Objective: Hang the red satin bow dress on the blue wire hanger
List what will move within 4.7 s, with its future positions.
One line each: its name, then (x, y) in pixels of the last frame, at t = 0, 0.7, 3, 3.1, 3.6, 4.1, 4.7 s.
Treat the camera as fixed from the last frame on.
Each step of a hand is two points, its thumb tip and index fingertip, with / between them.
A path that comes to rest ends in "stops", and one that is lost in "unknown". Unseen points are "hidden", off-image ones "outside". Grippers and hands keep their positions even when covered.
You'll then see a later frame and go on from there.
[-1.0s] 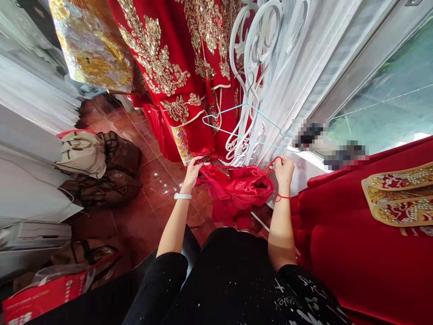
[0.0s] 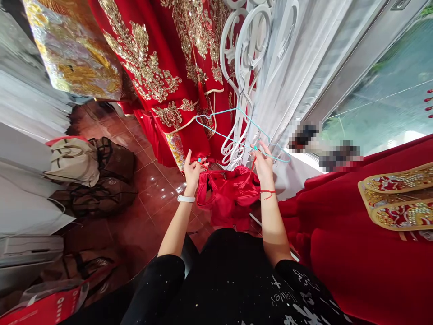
red satin bow dress: (230, 192) (227, 192) (245, 192) (244, 191) (239, 189) (236, 189) (234, 189)
blue wire hanger: (239, 129) (242, 136) (253, 134) (252, 133) (245, 133) (241, 131) (241, 130)
left hand: (202, 158)/(191, 150) (190, 144)/(169, 129) (210, 144)/(206, 148) (208, 144)/(205, 148) (206, 142)/(204, 147) (206, 158)/(194, 140) (202, 191)/(204, 188)
right hand: (255, 150)/(258, 147) (270, 142)/(271, 148) (308, 134)/(323, 114) (308, 130)/(328, 110) (283, 126)/(289, 113) (277, 135)/(276, 131) (281, 156)/(286, 149)

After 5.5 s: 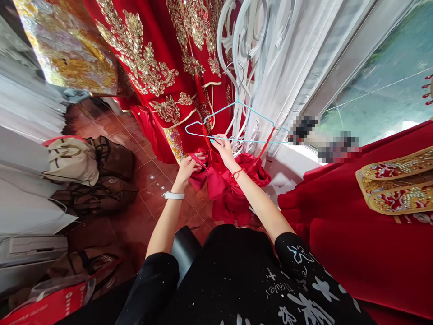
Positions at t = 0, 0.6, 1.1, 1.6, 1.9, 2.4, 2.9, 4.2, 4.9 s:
red satin bow dress: (230, 183) (228, 181) (226, 178) (230, 178) (231, 179) (233, 177) hidden (240, 181) (239, 178)
left hand: (200, 155)/(203, 156) (195, 144)/(194, 142) (204, 131)/(202, 133) (203, 142)/(198, 131) (205, 148)/(202, 142) (213, 141)/(204, 124) (250, 148)/(256, 137) (262, 144)/(261, 139) (258, 147)/(258, 140)
right hand: (210, 140)/(215, 139) (206, 142)/(217, 141) (209, 141)/(217, 141) (212, 141)/(220, 141) (211, 141)/(219, 141) (264, 165)/(265, 162) unknown

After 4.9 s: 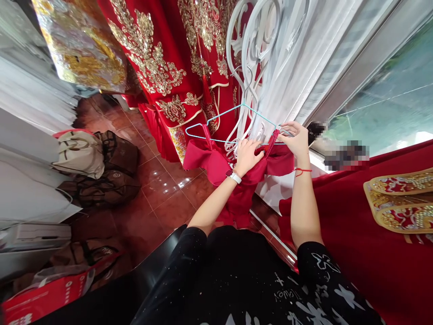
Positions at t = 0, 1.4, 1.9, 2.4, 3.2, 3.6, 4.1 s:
red satin bow dress: (241, 181) (236, 179) (233, 180) (233, 177) (238, 177) (238, 176) (243, 176)
left hand: (262, 151)/(262, 144) (199, 149)/(195, 143) (202, 135)/(200, 131) (217, 135)/(216, 124) (217, 133)/(214, 129) (232, 129)/(227, 113) (284, 126)/(281, 127)
right hand: (272, 135)/(279, 129) (204, 145)/(208, 143) (207, 145)/(209, 144) (212, 145)/(215, 146) (293, 140)/(301, 135) (300, 142)/(296, 143) (302, 138)/(299, 138)

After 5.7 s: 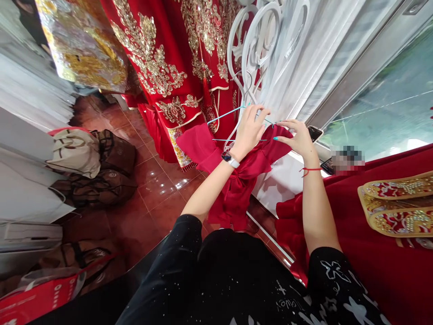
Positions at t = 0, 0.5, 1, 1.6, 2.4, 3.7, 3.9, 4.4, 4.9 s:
red satin bow dress: (237, 179) (233, 180) (233, 182) (233, 182) (233, 183) (232, 181) (233, 180) (233, 178) (233, 190)
left hand: (261, 125)/(269, 115) (209, 130)/(204, 128) (213, 133)/(204, 129) (213, 135)/(202, 127) (202, 136)/(203, 124) (199, 132)/(199, 128) (190, 129)/(191, 124) (178, 135)/(183, 128) (191, 160)/(196, 154)

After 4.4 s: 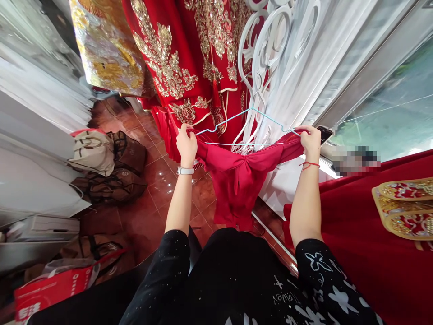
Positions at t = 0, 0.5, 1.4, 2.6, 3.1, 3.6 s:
red satin bow dress: (240, 177) (240, 188) (240, 190) (233, 190) (230, 187) (229, 187)
left hand: (189, 134)/(193, 128) (200, 158)/(204, 153) (214, 166)/(212, 165) (204, 152)/(183, 143) (200, 143)/(178, 125) (205, 125)/(196, 106)
right hand: (302, 135)/(293, 129) (286, 158)/(285, 157) (281, 156)/(283, 165) (257, 159)/(260, 149) (278, 145)/(277, 148) (276, 145)/(278, 148)

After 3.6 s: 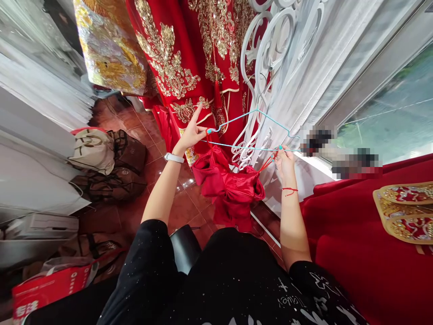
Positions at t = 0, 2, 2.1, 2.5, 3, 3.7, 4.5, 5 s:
red satin bow dress: (230, 188) (245, 200) (247, 201) (251, 191) (245, 189) (245, 188) (236, 188) (237, 186)
left hand: (207, 125)/(198, 106) (223, 135)/(215, 142) (223, 135)/(215, 142) (225, 136)/(217, 143) (223, 136)/(223, 140) (220, 182)/(221, 181) (203, 156)/(199, 148) (208, 134)/(192, 116)
right hand: (278, 147)/(279, 150) (325, 172)/(370, 144) (328, 165)/(376, 139) (316, 134)/(344, 99) (288, 134)/(288, 115) (290, 133)/(290, 129) (230, 138)/(227, 142) (233, 141)/(232, 149)

